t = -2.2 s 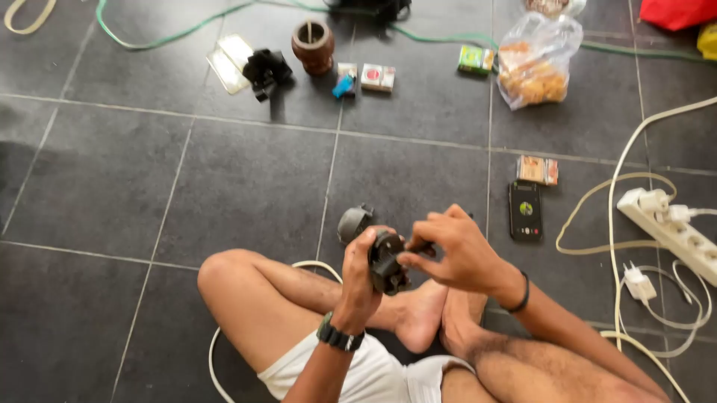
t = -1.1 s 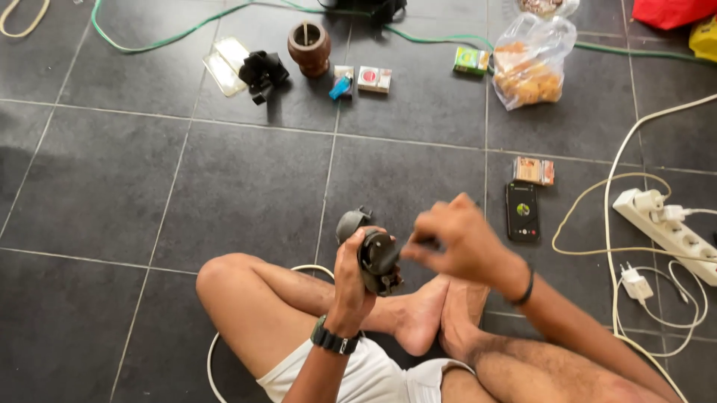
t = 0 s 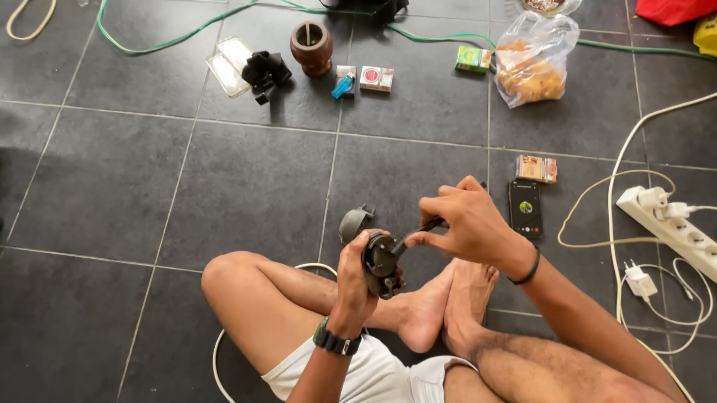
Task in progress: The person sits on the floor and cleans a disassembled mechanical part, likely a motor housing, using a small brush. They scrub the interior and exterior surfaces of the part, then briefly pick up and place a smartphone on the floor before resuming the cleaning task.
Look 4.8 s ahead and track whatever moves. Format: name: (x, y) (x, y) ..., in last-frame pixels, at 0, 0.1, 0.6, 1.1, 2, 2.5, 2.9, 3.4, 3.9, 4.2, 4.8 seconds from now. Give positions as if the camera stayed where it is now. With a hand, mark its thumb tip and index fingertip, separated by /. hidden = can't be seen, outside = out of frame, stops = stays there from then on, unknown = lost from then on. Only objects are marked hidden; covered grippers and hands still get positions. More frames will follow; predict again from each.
small black brush: (428, 227) (416, 255) (415, 251) (420, 244) (416, 261) (420, 255) (427, 244) (421, 252) (416, 261) (427, 233) (425, 243)
left hand: (365, 232)/(388, 236) (368, 230)/(392, 240) (371, 231)/(394, 238) (373, 231)/(393, 236) (376, 237)/(400, 247) (377, 236)/(400, 243) stops
right hand: (407, 243)/(431, 226) (395, 281)/(421, 259) (394, 275)/(418, 249) (401, 267)/(422, 242) (394, 285)/(419, 260) (400, 282)/(422, 257) (403, 271)/(430, 247) (400, 278)/(423, 253) (395, 283)/(416, 259) (400, 266)/(425, 242) (403, 266)/(428, 243)

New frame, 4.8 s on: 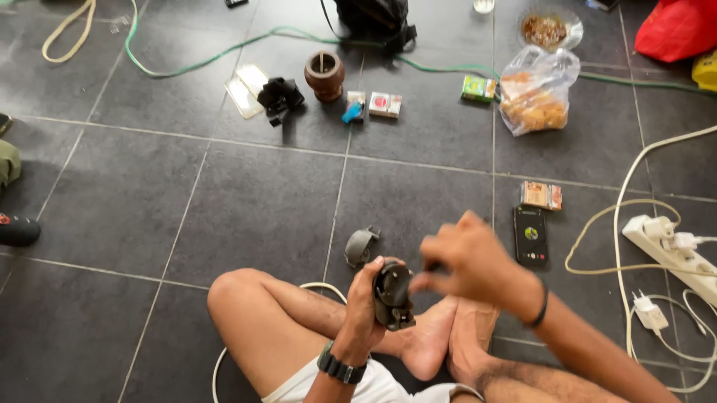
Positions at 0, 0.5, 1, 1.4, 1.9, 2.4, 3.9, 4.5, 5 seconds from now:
small black brush: (431, 266) (423, 282) (417, 282) (416, 278) (413, 283) (422, 264) (415, 279) (425, 254) (429, 254)
right hand: (409, 290)/(434, 267) (400, 309)/(426, 284) (396, 309)/(417, 283) (393, 306)/(418, 278) (391, 309)/(411, 281) (401, 290)/(427, 263) (392, 306)/(418, 280) (403, 278)/(430, 254) (406, 281)/(432, 257)

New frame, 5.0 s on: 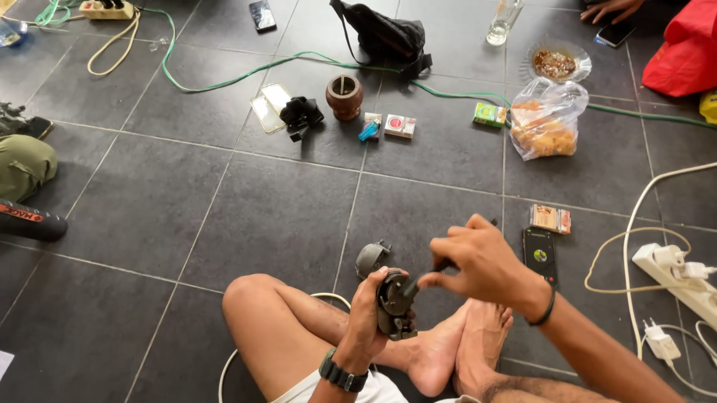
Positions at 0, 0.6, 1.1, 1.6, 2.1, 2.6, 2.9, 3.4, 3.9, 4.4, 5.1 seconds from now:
small black brush: (441, 265) (425, 294) (432, 282) (438, 274) (442, 267) (438, 274) (421, 300) (431, 278) (433, 270) (423, 288) (422, 292)
right hand: (418, 290)/(444, 268) (404, 321)/(427, 294) (410, 306)/(435, 282) (413, 299)/(439, 275) (416, 291)/(445, 271) (414, 298)/(441, 274) (401, 326)/(427, 299) (409, 304)/(434, 279) (408, 294)/(436, 271) (398, 315)/(426, 288) (399, 318)/(423, 291)

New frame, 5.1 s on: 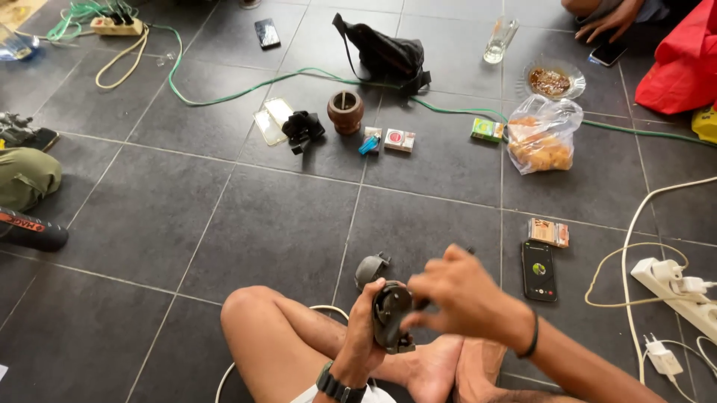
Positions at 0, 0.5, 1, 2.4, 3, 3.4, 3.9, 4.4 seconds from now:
dark round motor housing: (392, 317) (390, 316) (391, 316) (391, 313) (392, 314) (391, 316) (390, 309) (389, 303)
small black brush: (421, 303) (417, 307) (424, 292) (426, 283) (422, 303) (429, 289) (419, 303) (422, 278)
left hand: (382, 278)/(403, 287) (382, 277)/(401, 284) (381, 278)/(402, 284) (381, 276)/(402, 282) (383, 277)/(403, 285) (379, 278)/(400, 282) (379, 272)/(400, 278) (377, 265)/(399, 269)
right hand: (398, 329)/(422, 302) (396, 332)/(416, 304) (401, 319)/(427, 293) (402, 307)/(428, 284) (399, 330)/(425, 304) (404, 312)/(432, 288) (395, 328)/(426, 303) (397, 301)/(426, 278)

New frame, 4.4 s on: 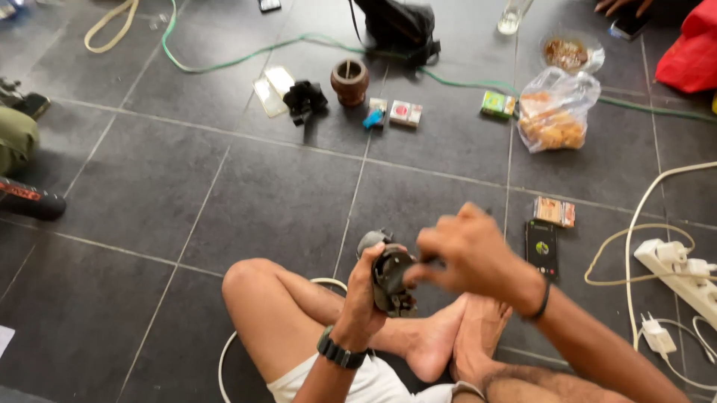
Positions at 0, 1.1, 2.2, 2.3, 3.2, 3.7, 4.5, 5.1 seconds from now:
small black brush: (428, 259) (422, 277) (427, 272) (434, 257) (437, 252) (436, 256) (422, 275) (422, 270)
right hand: (402, 281)/(432, 259) (396, 301)/(423, 278) (400, 296)/(429, 274) (406, 279)/(432, 259) (410, 274)/(436, 254) (410, 279)/(438, 257) (398, 297)/(424, 275) (396, 295)/(423, 270)

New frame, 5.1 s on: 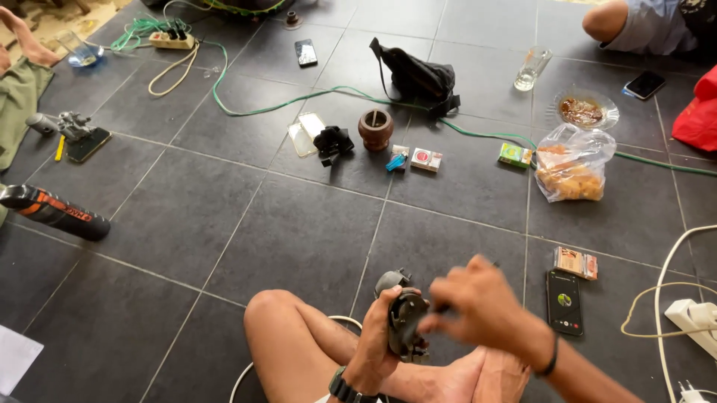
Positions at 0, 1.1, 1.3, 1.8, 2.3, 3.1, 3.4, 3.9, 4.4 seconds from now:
dark round motor housing: (408, 325) (409, 325) (406, 320) (404, 324) (404, 326) (396, 325) (387, 323) (379, 320) (381, 314)
small black brush: (441, 308) (456, 290) (451, 288) (453, 286) (440, 306) (432, 295) (428, 283) (418, 295) (408, 304)
left hand: (399, 286)/(420, 292) (400, 288)/(421, 294) (397, 284)/(418, 289) (395, 285)/(416, 291) (394, 288)/(415, 291) (385, 288)/(407, 290) (373, 288)/(396, 289) (367, 286)/(389, 285) (369, 274)/(392, 278)
right hand: (415, 331)/(443, 308) (430, 307)/(461, 293) (426, 307)/(454, 291) (429, 306)/(456, 289) (415, 330)/(440, 307) (408, 317)/(432, 295) (406, 306)/(432, 285) (394, 319)/(419, 296) (384, 328)/(411, 303)

